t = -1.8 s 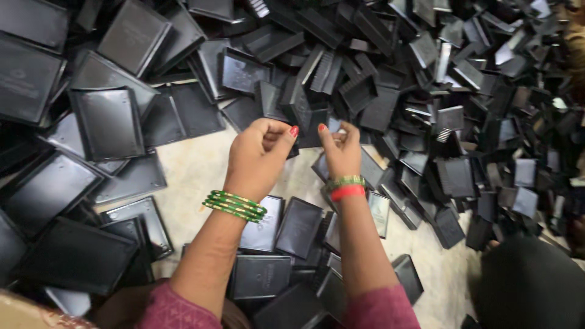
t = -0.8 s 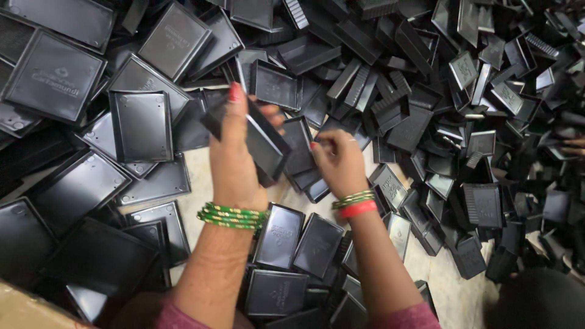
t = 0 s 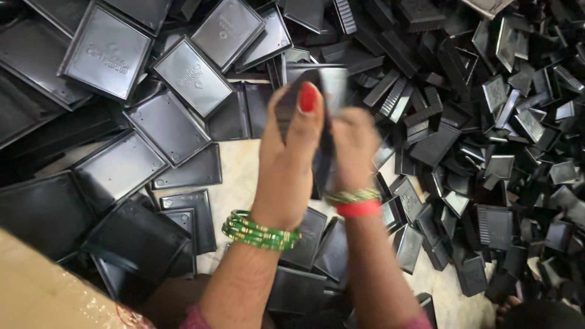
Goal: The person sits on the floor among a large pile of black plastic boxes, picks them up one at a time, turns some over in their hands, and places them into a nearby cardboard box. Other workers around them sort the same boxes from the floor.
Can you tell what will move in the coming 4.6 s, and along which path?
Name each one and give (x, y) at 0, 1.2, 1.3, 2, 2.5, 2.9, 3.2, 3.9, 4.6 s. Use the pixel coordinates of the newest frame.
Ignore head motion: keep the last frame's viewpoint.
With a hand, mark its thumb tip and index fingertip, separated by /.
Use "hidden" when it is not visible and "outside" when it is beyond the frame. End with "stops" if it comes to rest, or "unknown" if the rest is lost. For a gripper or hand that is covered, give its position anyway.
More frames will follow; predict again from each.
black plastic box half: (300, 114) (378, 192) (377, 192) (379, 193) (389, 191) (402, 239) (362, 281) (362, 263) (362, 263)
black plastic box lid: (325, 96) (384, 183) (382, 182) (372, 187) (377, 187) (393, 231) (346, 271) (333, 273) hidden
left hand: (314, 105)/(318, 87) (375, 153)/(377, 167) (372, 152)/(378, 165) (369, 157)/(370, 175) (390, 179)/(382, 160) (405, 226)/(379, 220) (343, 280)/(325, 250) (348, 245)/(344, 222) (336, 233)/(333, 212)
right hand: (355, 94)/(342, 91) (381, 194)/(395, 165) (379, 194)/(392, 163) (362, 201)/(387, 160) (395, 195)/(391, 161) (424, 217)/(407, 216) (404, 267)/(391, 261) (428, 282)/(426, 271) (457, 241)/(462, 240)

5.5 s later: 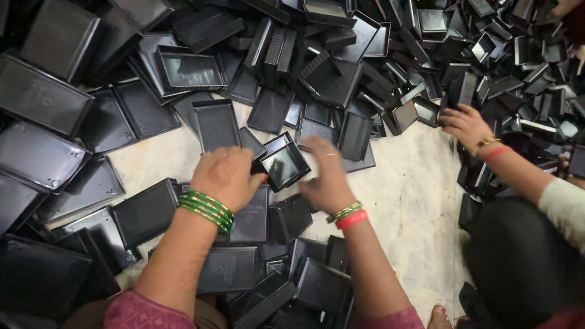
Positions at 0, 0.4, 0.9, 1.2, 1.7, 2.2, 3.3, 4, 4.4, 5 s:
ribbed black plastic box half: (283, 164) (283, 145) (206, 142) (204, 130) (277, 160) (281, 157) (216, 236) stops
black plastic box lid: (271, 111) (271, 111) (273, 112) (290, 102) (298, 159) (288, 157) (216, 236) stops
ribbed black plastic box half: (217, 125) (217, 125) (217, 125) (217, 125) (217, 125) (217, 125) (200, 101) (244, 119) (254, 131) (314, 180)
black plastic box lid: hidden hidden hidden hidden (278, 108) (278, 108) (285, 112) (294, 106) (264, 127) (319, 177)
left hand: (263, 177)/(246, 167) (283, 160)/(252, 115) (181, 86)/(205, 104) (201, 87)/(218, 108) (276, 121)/(289, 128) (295, 138)/(289, 122) (234, 126)/(182, 90) (244, 93)/(244, 78) (245, 96)/(270, 92) (335, 171)/(312, 170)
right hand: (304, 181)/(309, 144) (285, 169)/(291, 161) (276, 107)/(297, 103) (295, 104)/(302, 88) (323, 141)/(305, 124) (323, 145)/(301, 122) (272, 111)/(302, 100) (320, 138)/(314, 95) (265, 161)/(285, 106) (355, 154)/(341, 164)

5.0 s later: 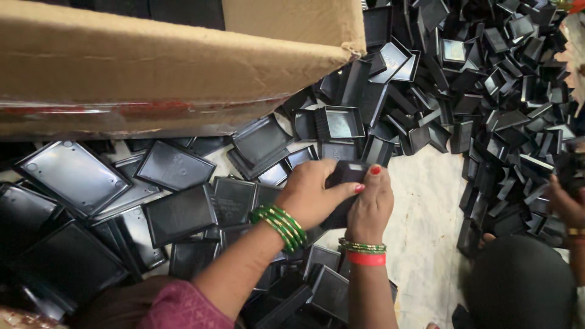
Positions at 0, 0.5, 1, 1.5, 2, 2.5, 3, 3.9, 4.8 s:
ribbed black plastic box half: (341, 192) (286, 265) (286, 265) hidden hidden hidden hidden hidden hidden
black plastic box lid: (346, 190) (286, 265) (286, 265) hidden hidden hidden hidden hidden hidden
black plastic box lid: (261, 141) (292, 144) (325, 148) (349, 218) (331, 146) (341, 159) (344, 162) (305, 249) hidden
ribbed black plastic box half: (253, 164) (252, 162) (251, 160) (250, 159) (361, 138) (359, 150) (346, 160) (305, 249) hidden
left hand: (360, 186)/(335, 182) (267, 142)/(262, 128) (308, 140)/(317, 131) (344, 238)/(348, 188) (351, 183)/(335, 116) (347, 150)/(349, 126) (337, 134)/(338, 140) (279, 186)/(251, 155) (297, 154)/(279, 141)
right hand: (376, 170)/(359, 178) (321, 156)/(327, 144) (258, 172)/(258, 133) (262, 183)/(248, 133) (355, 161)/(360, 124) (362, 154)/(373, 121) (370, 159)/(348, 142) (325, 167)/(333, 149) (326, 115)/(342, 108)

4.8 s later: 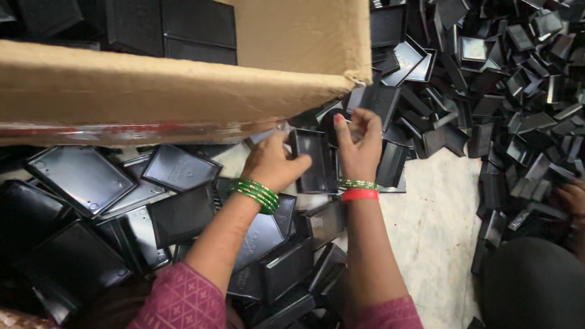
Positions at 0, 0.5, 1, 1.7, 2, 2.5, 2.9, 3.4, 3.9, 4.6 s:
ribbed black plastic box half: (313, 161) (298, 163) (311, 148) (305, 143) (339, 175) (317, 169) (301, 291) (277, 299) stops
black plastic box lid: (340, 126) (376, 116) (322, 137) (310, 142) (342, 175) (317, 169) (301, 291) (277, 299) stops
black plastic box half: hidden hidden hidden hidden hidden hidden (320, 169) (318, 170) (321, 214) (336, 176)
ribbed black plastic box half: hidden hidden hidden hidden hidden hidden hidden hidden (338, 173) (357, 167)
left hand: (304, 157)/(287, 143) (306, 132)/(312, 131) (308, 119)/(321, 107) (292, 115)/(312, 112) (351, 160)/(347, 152) (314, 163)/(298, 159) (330, 273)/(318, 254) (318, 182)/(298, 178) (333, 150)/(344, 143) (350, 153)/(341, 129)
right hand: (336, 116)/(352, 109) (361, 111)/(382, 115) (318, 158)/(334, 131) (299, 170)/(322, 136) (371, 149)/(359, 153) (363, 132)/(365, 128) (313, 138)/(333, 100) (306, 63)/(319, 42) (336, 198)/(357, 146) (351, 181)/(362, 151)

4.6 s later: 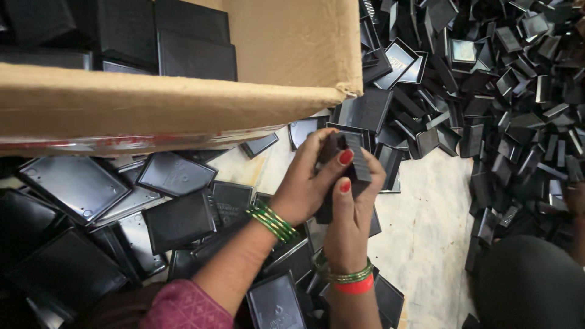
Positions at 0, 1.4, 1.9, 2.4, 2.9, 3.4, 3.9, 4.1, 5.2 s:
black plastic box half: (331, 178) (350, 178) (345, 266) hidden hidden hidden hidden hidden hidden
ribbed black plastic box half: (351, 169) (352, 178) (345, 266) hidden hidden hidden hidden hidden hidden
closed black plastic box: hidden hidden hidden hidden hidden hidden (316, 194) (331, 204) (273, 267)
left hand: (344, 155)/(335, 131) (356, 159)/(320, 169) (352, 158)/(329, 169) (324, 140)/(312, 154) (319, 205)/(300, 186) (317, 227)/(305, 205) (317, 197)/(303, 182) (326, 200)/(325, 195) (287, 260)/(266, 260)
right hand: (345, 183)/(356, 153) (367, 194)/(380, 169) (356, 267)/(352, 233) (327, 163)/(328, 147) (379, 204)/(401, 197) (362, 236)/(386, 204) (337, 193)/(362, 186) (333, 206)/(367, 186) (337, 255)/(344, 233)

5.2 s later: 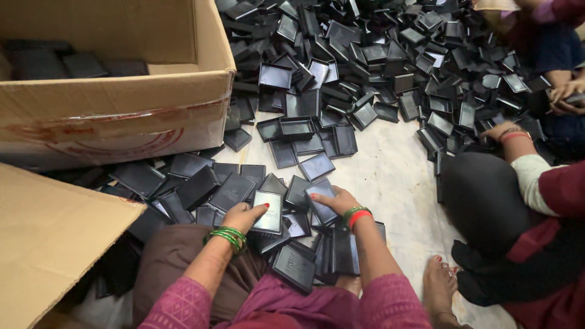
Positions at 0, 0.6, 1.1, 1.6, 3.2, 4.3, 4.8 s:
closed black plastic box: (267, 212) (257, 122) hidden hidden hidden hidden hidden
closed black plastic boxes: (323, 201) (336, 207) (274, 66) (72, 65) hidden hidden hidden
closed black plastic box: hidden hidden hidden hidden (200, 188) (212, 158) hidden
closed black plastic box: hidden hidden hidden hidden (257, 225) (254, 215) (311, 190)
left hand: (273, 201)/(263, 212) (259, 135)/(230, 124) (113, 45)/(71, 34) (258, 195)/(217, 192) unknown
right hand: (308, 195)/(320, 190) (325, 200)/(339, 190) (305, 35)/(281, 33) (256, 212)/(290, 194) (272, 194)/(293, 176) (245, 221)/(269, 187) (304, 187)/(309, 179)

